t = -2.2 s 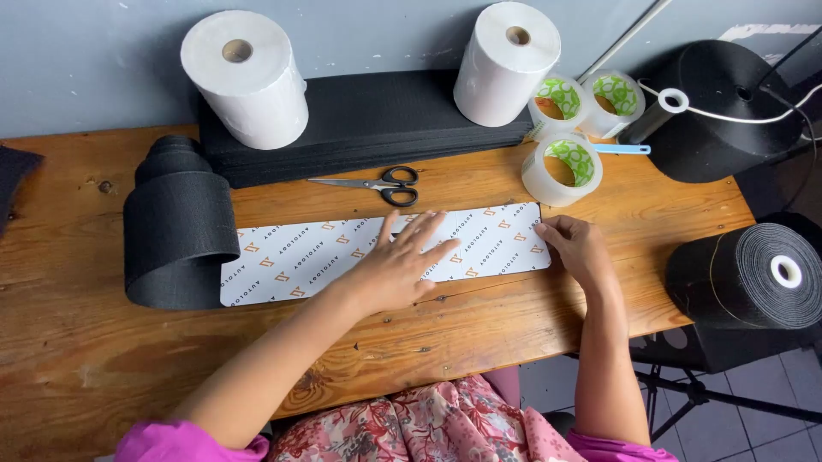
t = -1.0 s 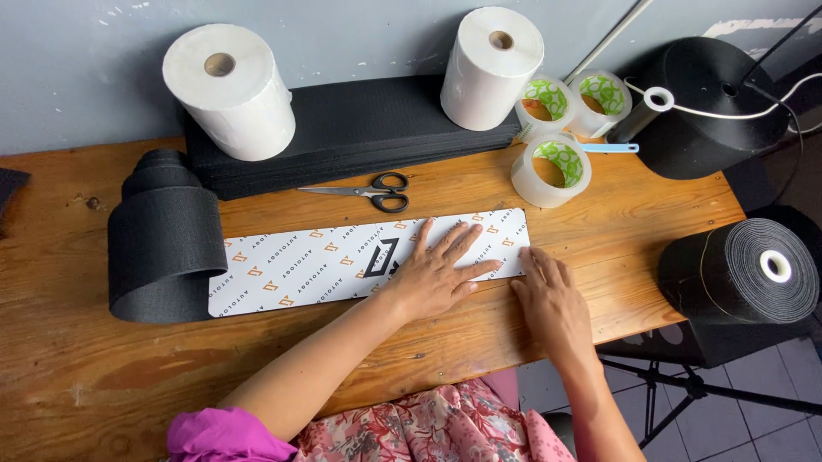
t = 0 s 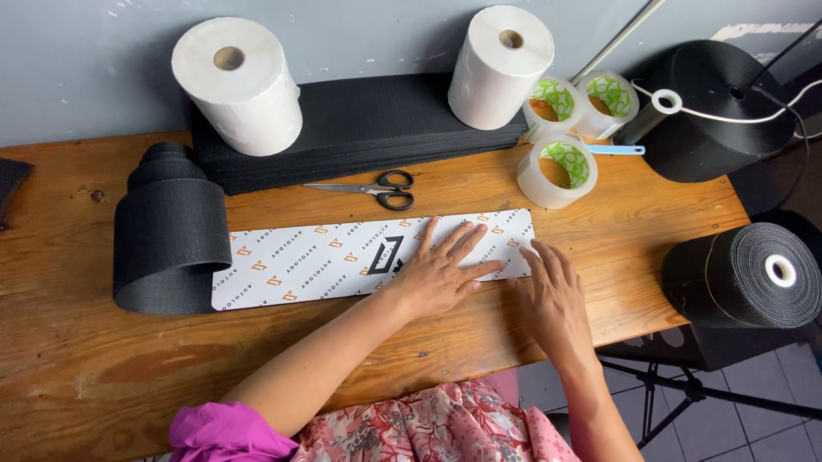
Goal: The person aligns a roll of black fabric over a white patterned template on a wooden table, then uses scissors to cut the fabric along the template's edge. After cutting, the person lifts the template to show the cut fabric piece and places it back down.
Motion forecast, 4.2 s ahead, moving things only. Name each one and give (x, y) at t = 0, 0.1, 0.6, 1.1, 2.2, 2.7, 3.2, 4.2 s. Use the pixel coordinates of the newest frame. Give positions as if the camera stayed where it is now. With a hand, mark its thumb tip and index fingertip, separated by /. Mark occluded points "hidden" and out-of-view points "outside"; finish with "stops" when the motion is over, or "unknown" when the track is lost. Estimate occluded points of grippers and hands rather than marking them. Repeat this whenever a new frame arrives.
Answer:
right hand: (510, 281)/(523, 251) (494, 274)/(507, 238) (513, 262)/(501, 227) (535, 238)/(511, 226) (547, 232)/(546, 219) (535, 247)/(542, 236) (534, 267)/(537, 254) (535, 242)/(534, 219)

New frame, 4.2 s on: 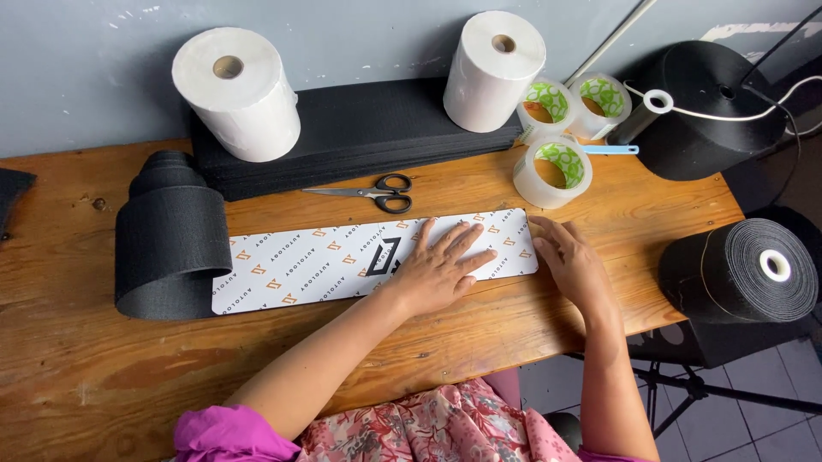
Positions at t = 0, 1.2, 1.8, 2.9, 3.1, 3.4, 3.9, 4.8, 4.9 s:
right hand: (533, 242)/(531, 220) (528, 223)/(524, 229) (534, 224)/(527, 230) (535, 224)/(529, 230) (534, 223)/(529, 231) (535, 224)/(529, 230) (536, 218)/(530, 229) (527, 222)/(526, 226) (540, 229)/(551, 207)

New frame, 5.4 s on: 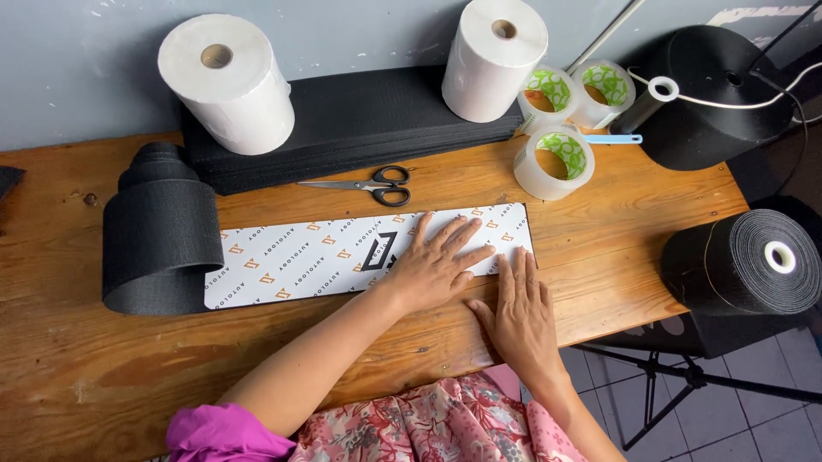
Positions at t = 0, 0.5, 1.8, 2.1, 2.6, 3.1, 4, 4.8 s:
right hand: (467, 303)/(502, 258) (465, 303)/(503, 258) (518, 269)/(535, 242) (519, 269)/(535, 242) (519, 267)/(536, 242) (511, 286)/(520, 252) (510, 290)/(520, 253) (529, 275)/(535, 249)

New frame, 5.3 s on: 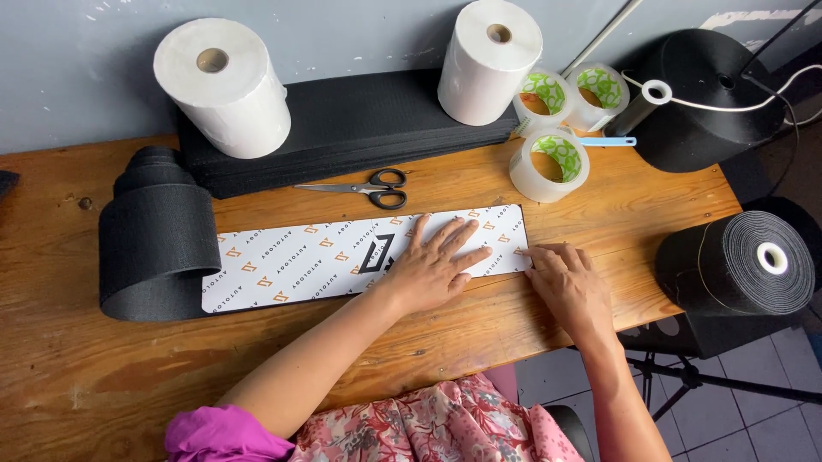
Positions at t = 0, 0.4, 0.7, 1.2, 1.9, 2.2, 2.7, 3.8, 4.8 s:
white patterned template: (366, 258) (370, 255) (370, 254) (377, 255) (381, 257) (382, 258) (403, 255) (452, 252) (456, 255)
loose roll of black fabric: (158, 240) (158, 240) (158, 240) (158, 240) (158, 240) (158, 240) (150, 248) (188, 257) (209, 247)
left hand: (462, 278)/(487, 251) (467, 277)/(481, 256) (467, 276)/(476, 251) (402, 290)/(404, 242) (354, 304)/(363, 246) (355, 300)/(361, 247) (310, 312)/(304, 250) (341, 314)/(335, 258) (353, 317)/(338, 264)
right hand: (530, 276)/(530, 255) (491, 258)/(491, 219) (470, 260)/(476, 213) (470, 261)/(478, 216) (474, 259)/(481, 215) (475, 259)/(483, 215) (502, 260)/(508, 217) (548, 248)/(551, 205) (544, 238)/(547, 209)

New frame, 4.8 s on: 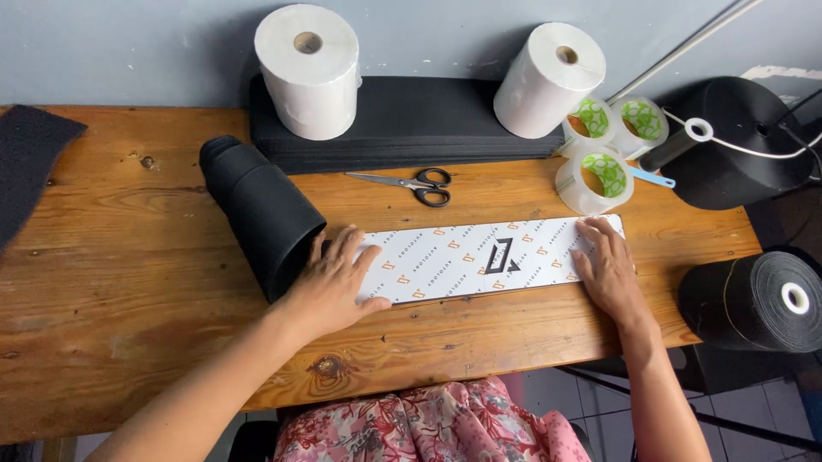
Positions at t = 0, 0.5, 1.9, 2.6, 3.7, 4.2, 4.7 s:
white patterned template: (491, 258) (421, 267) (420, 268) (421, 269) (421, 267) (428, 268) (460, 263)
loose roll of black fabric: (266, 218) (206, 232) (231, 229) (231, 229) (231, 229) (152, 216) (183, 216)
clear tape roll with green core: (595, 180) (595, 180) (623, 193) (566, 248) stops
left hand: (389, 305)/(377, 252) (312, 319)/(317, 272) (487, 292)/(505, 254) (492, 293)/(503, 251) (396, 317)/(408, 238) (279, 325)/(267, 253) (325, 322)/(312, 248)
right hand: (574, 253)/(580, 226) (513, 258)/(518, 231) (602, 236)/(622, 221) (555, 289)/(570, 259) (473, 290)/(474, 264) (472, 291)/(478, 266) (502, 274)/(509, 259)

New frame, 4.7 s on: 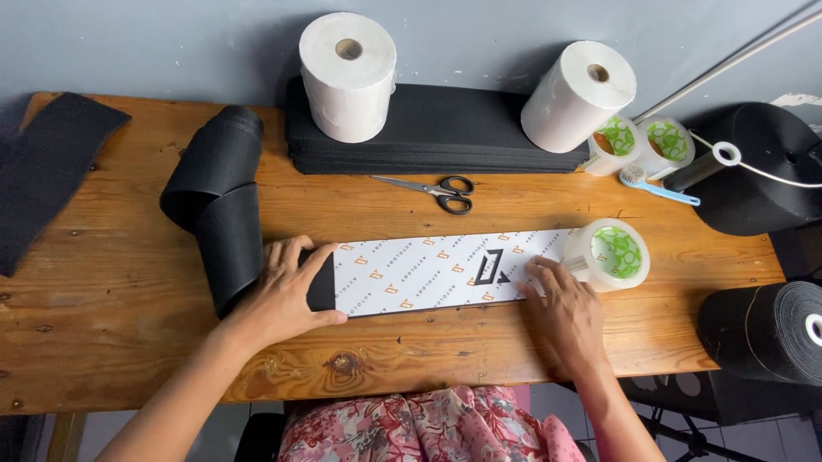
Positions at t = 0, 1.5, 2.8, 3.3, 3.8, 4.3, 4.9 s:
white patterned template: (480, 269) (548, 258) stops
loose roll of black fabric: (221, 205) (271, 207) stops
left hand: (344, 318)/(337, 245) (422, 306)/(417, 228) (418, 307)/(421, 246) stops
right hand: (521, 284)/(529, 269) (595, 264)/(597, 261) (594, 262)/(596, 261) (593, 264)/(595, 258) (528, 274)/(528, 254) (432, 300)/(426, 262) (437, 294)/(427, 263)

